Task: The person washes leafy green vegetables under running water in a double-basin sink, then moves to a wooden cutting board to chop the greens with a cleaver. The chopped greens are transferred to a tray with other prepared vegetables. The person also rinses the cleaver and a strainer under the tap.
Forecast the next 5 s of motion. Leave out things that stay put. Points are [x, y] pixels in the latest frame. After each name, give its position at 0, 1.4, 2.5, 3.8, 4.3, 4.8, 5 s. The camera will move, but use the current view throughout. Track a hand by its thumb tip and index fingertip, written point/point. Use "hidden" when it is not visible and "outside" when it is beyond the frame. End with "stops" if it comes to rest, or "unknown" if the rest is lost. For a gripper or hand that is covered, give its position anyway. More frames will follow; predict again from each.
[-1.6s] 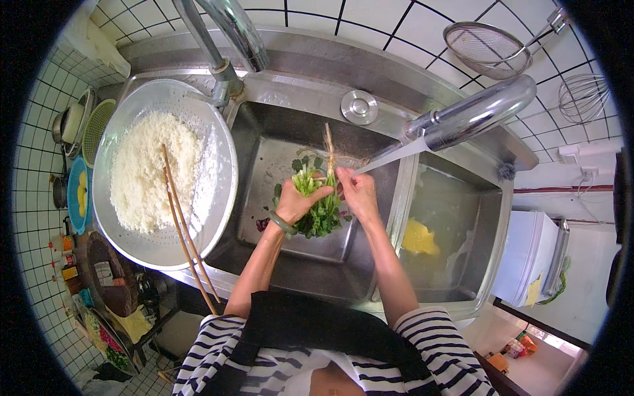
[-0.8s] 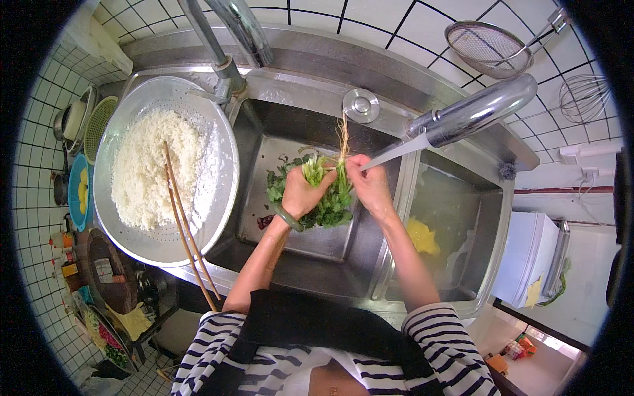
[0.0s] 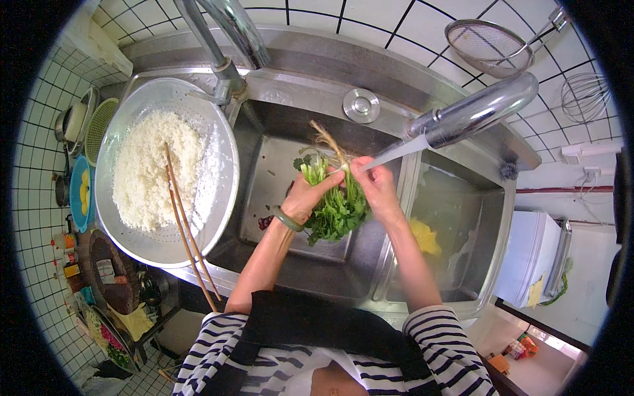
bunch of leafy cilantro: [333, 203] [342, 203] [341, 197] [339, 204] [318, 190] [309, 166] [325, 188]
thin tan cilantro root: [329, 140] [338, 150] [335, 137] [346, 135] [376, 151] [353, 186] hidden
left hand: [342, 174]/[341, 173] [347, 173]/[346, 175] [344, 172]/[344, 169] [339, 171]/[341, 162] [354, 182]/[347, 186] [343, 181]/[340, 179] [330, 162]/[329, 169]
right hand: [351, 166]/[350, 164] [362, 172]/[357, 175] [360, 169]/[361, 158] [361, 170]/[355, 163] [373, 184]/[359, 171] [362, 178]/[362, 186] [362, 171]/[360, 155]

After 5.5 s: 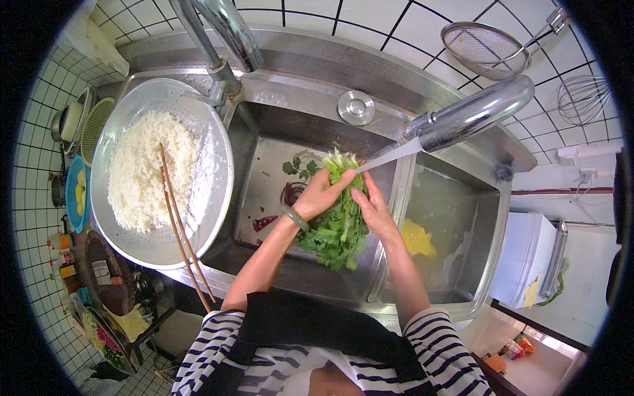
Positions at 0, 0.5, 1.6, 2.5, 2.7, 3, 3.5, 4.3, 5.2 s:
bunch of leafy cilantro: [339, 213] [346, 207] [324, 214] [335, 194] [334, 193] [335, 200] [341, 191] [335, 177] [315, 220]
left hand: [354, 174]/[354, 169] [370, 189]/[349, 180] [332, 199]/[336, 189] [333, 157]/[339, 156] [313, 150]/[319, 155] [321, 154]/[324, 146] [326, 162]/[327, 159] [343, 153]/[350, 160] [289, 200]/[309, 201]
right hand: [352, 191]/[361, 167] [428, 157]/[434, 150] [337, 172]/[335, 164] [336, 174]/[340, 162] [349, 162]/[340, 163] [328, 180]/[341, 156] [334, 170]/[336, 167] [418, 146]/[415, 154] [308, 211]/[307, 199]

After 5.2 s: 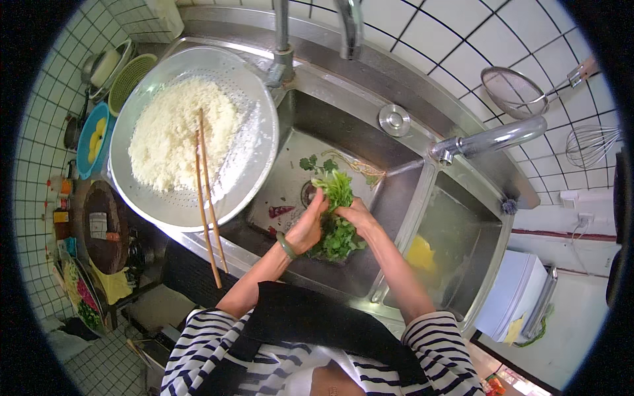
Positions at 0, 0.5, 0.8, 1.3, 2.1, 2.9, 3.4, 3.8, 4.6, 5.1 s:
bunch of leafy cilantro: [336, 215] [404, 118] [352, 189] [367, 187] [318, 259] [287, 286] [304, 268] [332, 238] [101, 267] [104, 249]
small cilantro sprig: hidden hidden hidden [423, 192] [423, 192] [318, 230] [355, 207] [350, 216] hidden hidden
left hand: [319, 189]/[333, 196] [313, 244]/[317, 245] [315, 261]/[318, 259] [312, 283]/[317, 282] [311, 241]/[322, 237] [282, 285]/[289, 279] [309, 267]/[315, 264] [343, 238]/[343, 209] [90, 258]/[89, 255] [90, 232]/[79, 229]
right hand: [332, 205]/[331, 194] [367, 170]/[367, 153] [352, 190]/[358, 182] [364, 176]/[371, 164] [353, 246]/[351, 221] [322, 203]/[325, 202] [378, 202]/[380, 199] [350, 228]/[346, 219] [358, 218]/[358, 210] [376, 197]/[382, 197]

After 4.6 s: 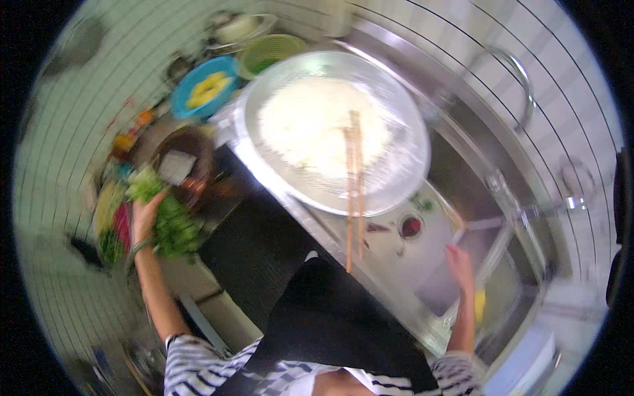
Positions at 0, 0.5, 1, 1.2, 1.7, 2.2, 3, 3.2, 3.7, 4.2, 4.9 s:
bunch of leafy cilantro: [164, 213] [162, 199] [168, 197] stops
red onion peel and vegetable scraps: [376, 228] [376, 228] [376, 228] [376, 228] [376, 228] [385, 227] [396, 226] [412, 223] [511, 293] [539, 375] hidden
thin tan cilantro root: [454, 218] [454, 218] [428, 179] [427, 185] [426, 198] [418, 201] hidden hidden hidden hidden hidden
left hand: [159, 197]/[155, 194] [155, 175]/[142, 166] [160, 240]/[153, 230] [198, 256]/[191, 244] [368, 294]/[372, 287] [390, 232]/[385, 223] [390, 218]/[386, 218] [410, 223]/[406, 218] [417, 210]/[417, 203] [410, 220]/[408, 214] [434, 211]/[438, 210]
right hand: [447, 250]/[447, 245] [452, 240]/[455, 242] [406, 183]/[416, 181] [377, 205]/[379, 197] [405, 221]/[407, 209] [399, 220]/[400, 212] [400, 220]/[402, 216] [413, 213]/[408, 213] [517, 282]/[514, 276] [542, 370]/[541, 371] [537, 312]/[538, 306]

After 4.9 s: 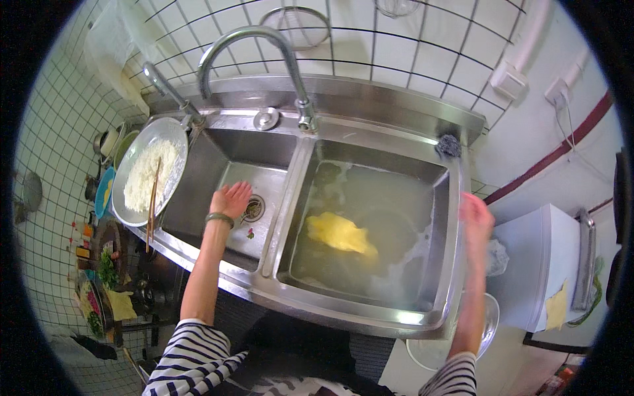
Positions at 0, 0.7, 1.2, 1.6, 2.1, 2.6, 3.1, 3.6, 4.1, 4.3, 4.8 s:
chrome gooseneck faucet: [260, 33] [260, 33] [260, 33] [260, 33] [272, 65] [299, 32] [299, 32] [299, 32] [284, 62] stops
left hand: [226, 185]/[240, 181] [261, 152]/[271, 144] [260, 167]/[268, 165] [248, 233]/[245, 229] [272, 177]/[282, 183] [303, 254]/[304, 253] [273, 244]/[273, 243] [288, 215]/[291, 220] [288, 180]/[297, 185] [252, 168]/[259, 169] [272, 230]/[270, 230]
right hand: [464, 206]/[461, 198] [327, 130]/[333, 131] [264, 123]/[255, 134] [246, 117]/[236, 128] [246, 56]/[228, 65] [271, 177]/[264, 177] [280, 196]/[275, 194] [282, 185]/[282, 187] [220, 76]/[240, 68] [233, 112]/[227, 113] [246, 148]/[242, 151]

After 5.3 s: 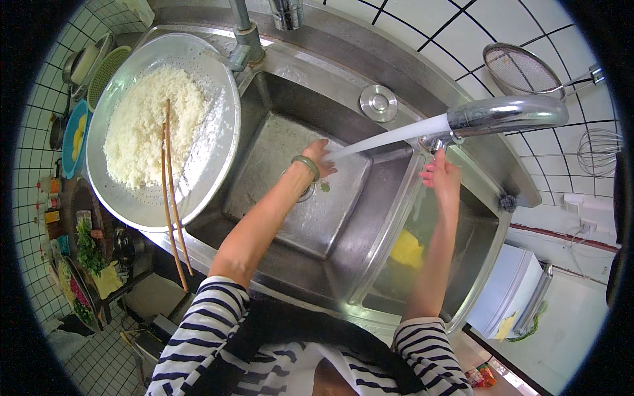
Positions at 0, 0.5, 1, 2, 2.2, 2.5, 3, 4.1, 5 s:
small round metal drain strainer: [297, 185] [297, 185] [297, 184] [299, 185] [313, 211] [402, 262] [509, 303] [512, 259] [291, 190]
left hand: [324, 139]/[327, 147] [319, 151]/[306, 142] [262, 229]/[260, 215] [264, 209]/[261, 195] [305, 163]/[311, 172] [405, 217]/[408, 209] [500, 298]/[507, 300] [342, 279]/[342, 272] [168, 328]/[165, 326]
right hand: [439, 150]/[432, 164] [344, 178]/[353, 170] [308, 199]/[306, 194] [312, 203]/[308, 197] [326, 229]/[324, 226] [396, 277]/[398, 275] [491, 307]/[495, 304] [503, 267]/[506, 265] [316, 169]/[323, 177]

